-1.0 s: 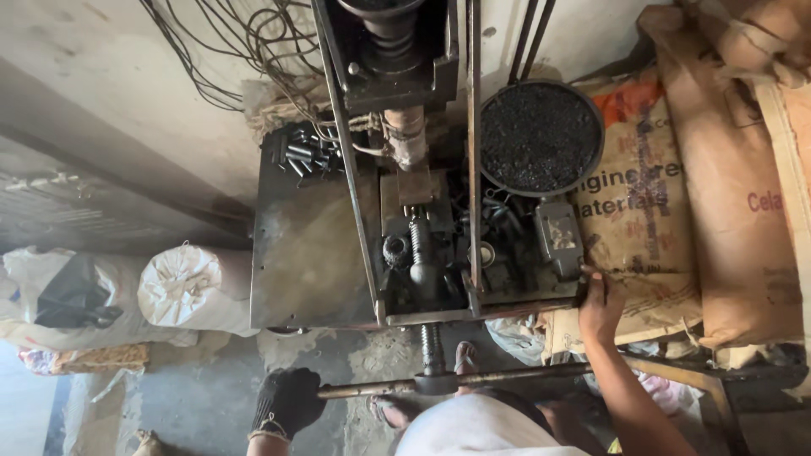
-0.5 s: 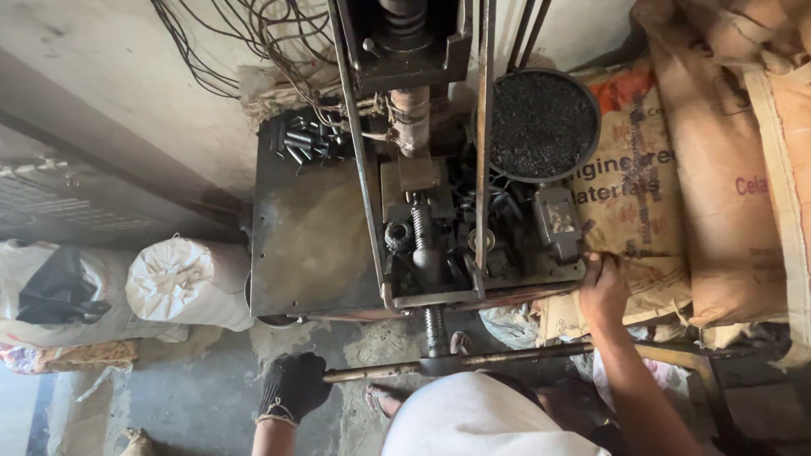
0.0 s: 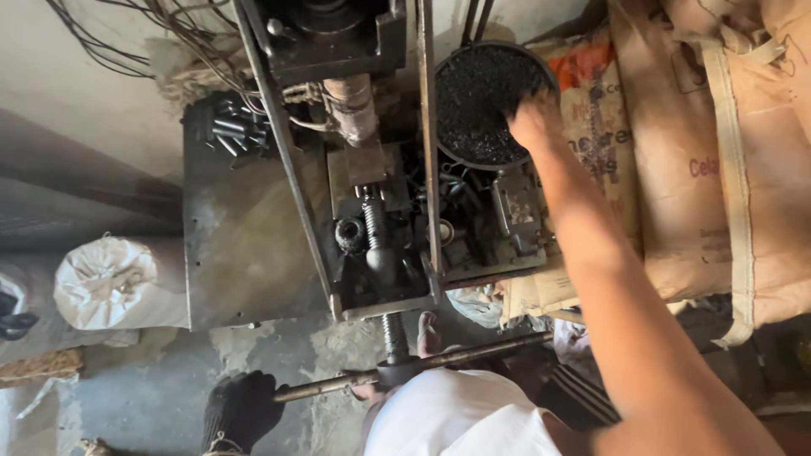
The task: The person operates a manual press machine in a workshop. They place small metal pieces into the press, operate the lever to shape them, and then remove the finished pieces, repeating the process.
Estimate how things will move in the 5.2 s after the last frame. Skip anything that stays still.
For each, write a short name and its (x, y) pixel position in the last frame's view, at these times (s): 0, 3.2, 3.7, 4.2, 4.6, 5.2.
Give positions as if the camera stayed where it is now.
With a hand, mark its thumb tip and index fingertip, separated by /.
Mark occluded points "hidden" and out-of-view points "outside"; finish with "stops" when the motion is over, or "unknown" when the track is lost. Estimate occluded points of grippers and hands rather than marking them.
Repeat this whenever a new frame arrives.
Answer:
long steel screw handle bar: (399, 371) (379, 368) (382, 360) (385, 369) stops
left hand: (286, 387)/(272, 392) (260, 390)/(259, 379) (266, 390)/(254, 382) (264, 392)/(253, 388) (258, 396)/(250, 397) (261, 403)/(255, 399)

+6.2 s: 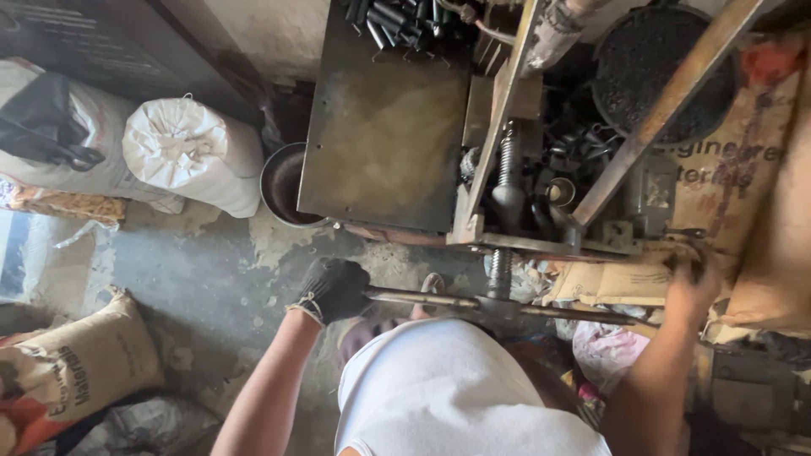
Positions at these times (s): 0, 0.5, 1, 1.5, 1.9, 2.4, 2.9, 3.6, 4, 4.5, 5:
long steel screw handle bar: (499, 307) (510, 311) (469, 301) (507, 306) (486, 308) stops
rectangular steel mold block: (520, 99) (520, 99) (520, 99) (520, 99) (520, 99) (511, 88) (500, 102) (375, 119) (383, 125) (386, 123) (380, 117)
small steel mold end plate: hidden hidden hidden hidden hidden hidden hidden (377, 132) (385, 145) (401, 179) (395, 172)
left hand: (367, 295)/(358, 290) (369, 285)/(361, 283) (368, 212)/(372, 205) (363, 196)/(369, 186) (360, 198)/(368, 187) (504, 109)/(495, 47) (502, 115)/(502, 32) (383, 129)/(348, 64) (362, 99)/(355, 75) (367, 99)/(359, 75) (389, 195)/(403, 178)
right hand: (687, 252)/(684, 250) (668, 309)/(658, 303) (405, 321)/(402, 305) (363, 276)/(376, 261) (380, 248)/(388, 239) (577, 60)/(576, 68) (528, 117)/(529, 110) (393, 183)/(404, 164) (361, 148)/(403, 124) (378, 183)/(419, 160) (444, 219)/(455, 205)

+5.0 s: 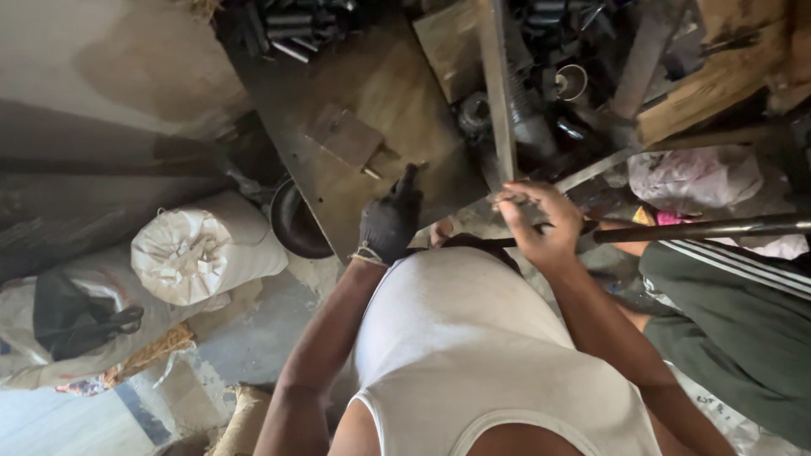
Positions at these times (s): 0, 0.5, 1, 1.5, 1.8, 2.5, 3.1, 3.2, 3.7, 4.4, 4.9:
rectangular steel mold block: (351, 139) (351, 139) (348, 142) (335, 159) (382, 151) (429, 173) (345, 150) (348, 156) (404, 186) (404, 154) hidden
mold base plate with long pins: (323, 122) (323, 122) (312, 121) (303, 164) hidden hidden (294, 137) (290, 133) (272, 120) (278, 104) (278, 104)
sliding mold plate with holes: (333, 128) (333, 128) hidden hidden hidden hidden hidden hidden (318, 124) (323, 114) (323, 114)
left hand: (421, 204)/(423, 181) (485, 44)/outside (328, 110)/(327, 92) (345, 188)/(312, 136) (365, 173)/(354, 137) (412, 188)/(418, 150) (313, 110)/(305, 112) (309, 105)/(298, 113) (274, 71)/(267, 76) (391, 153)/(385, 138) (432, 150)/(417, 141)
right hand: (506, 203)/(509, 184) (593, 227)/(594, 220) (436, 196)/(432, 177) (361, 164)/(335, 128) (360, 181)/(371, 133) (391, 189)/(407, 154) (346, 172)/(348, 130) (349, 181)/(357, 139) (419, 189)/(377, 169) (403, 179)/(406, 191) (423, 180)/(421, 184)

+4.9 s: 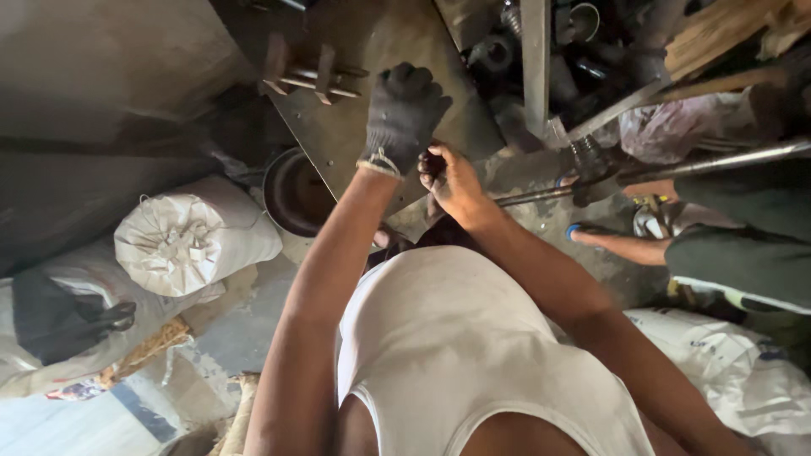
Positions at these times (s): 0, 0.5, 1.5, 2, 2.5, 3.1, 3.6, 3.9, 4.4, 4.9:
rectangular steel mold block: hidden hidden (405, 133) (405, 133) (405, 133) (398, 135) (420, 145) (406, 138) (348, 112) (356, 104)
mold base plate with long pins: (276, 66) (276, 66) (276, 66) (276, 66) (276, 66) (276, 66) (293, 89) (307, 100) (314, 103) (321, 102)
sliding mold plate with holes: (326, 75) (326, 75) (326, 75) (326, 75) (326, 75) (326, 75) (334, 103) (342, 116) hidden hidden
left hand: (446, 109)/(429, 101) (462, 100)/(432, 113) (370, 174)/(365, 164) (370, 170)/(367, 159) (376, 173)/(372, 163) (303, 136)/(283, 121) (293, 70)/(288, 54) (308, 83)/(301, 68) (326, 96)/(331, 81) (389, 53)/(379, 35)
right hand: (434, 147)/(431, 151) (438, 151)/(431, 152) outside outside outside (420, 146)/(373, 128) (419, 170)/(437, 114) (407, 160)/(421, 107) (360, 131)/(368, 96) (488, 152)/(492, 118)

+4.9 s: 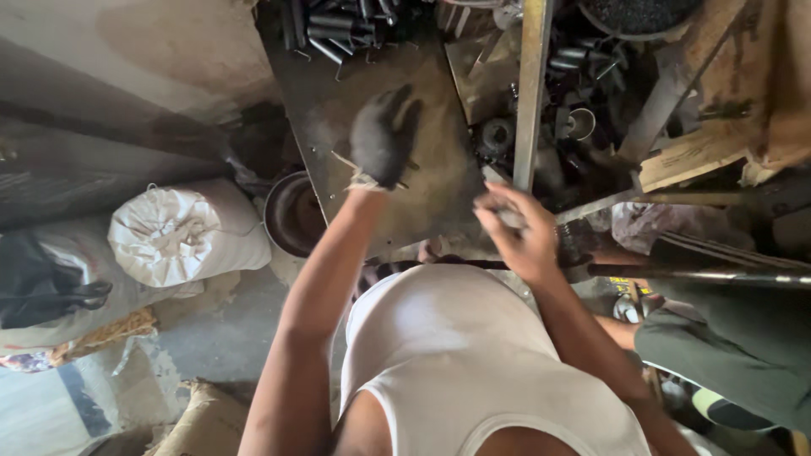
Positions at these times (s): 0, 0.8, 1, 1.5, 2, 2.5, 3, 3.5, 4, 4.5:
rectangular steel mold block: (361, 158) (361, 158) (361, 158) (366, 156) (373, 162) (401, 145) (487, 64) (512, 43) (498, 28) (495, 27)
mold base plate with long pins: (343, 133) (355, 137) (355, 137) (345, 134) (356, 145) (382, 132) hidden hidden hidden hidden
small steel mold end plate: hidden (471, 178) (443, 194) (401, 171) (406, 173) (424, 167) hidden hidden hidden hidden
left hand: (414, 107)/(408, 90) (456, 192)/(460, 152) (431, 210)/(437, 184) (356, 122)/(359, 116) (387, 184)/(336, 129) (421, 171)/(374, 119) (501, 94)/(451, 43) (506, 91)/(476, 3) (504, 69)/(475, 30) (512, 59)/(480, 30)
right hand: (482, 215)/(491, 186) (486, 212)/(478, 198) (454, 192)/(450, 193) (412, 161)/(411, 165) (492, 196)/(478, 180) (555, 173)/(567, 159) (563, 169)/(573, 165) (571, 117)/(570, 104) (523, 25)/(521, 12) outside

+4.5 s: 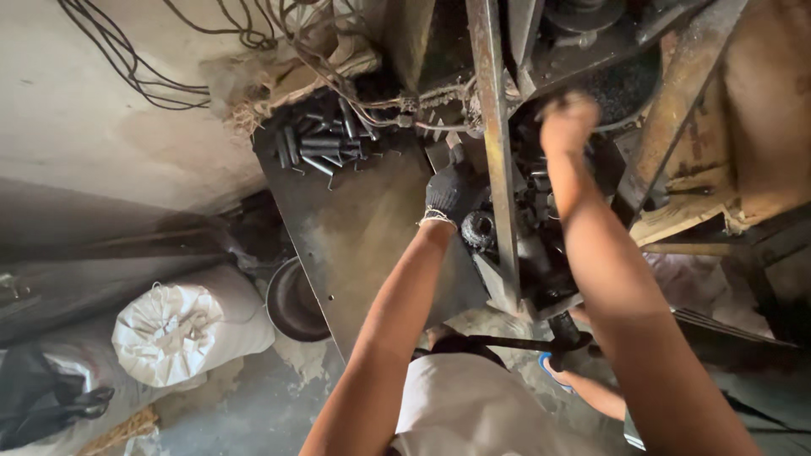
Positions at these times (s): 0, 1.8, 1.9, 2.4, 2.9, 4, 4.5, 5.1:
rectangular steel mold block: (471, 152) (491, 158) stops
left hand: (491, 171)/(458, 146) (479, 422)/(458, 416) (477, 421)/(452, 416) (489, 423)/(474, 422) (493, 422)/(471, 423) (502, 424)/(480, 426) (501, 428)/(486, 431) (505, 424)/(487, 430)
right hand: (549, 100)/(552, 96) (709, 275)/(683, 265) (736, 251)/(703, 249) (662, 257)/(647, 255) (688, 182)/(687, 167) (667, 146)/(663, 135) (668, 140)/(667, 127) (671, 140)/(669, 124)

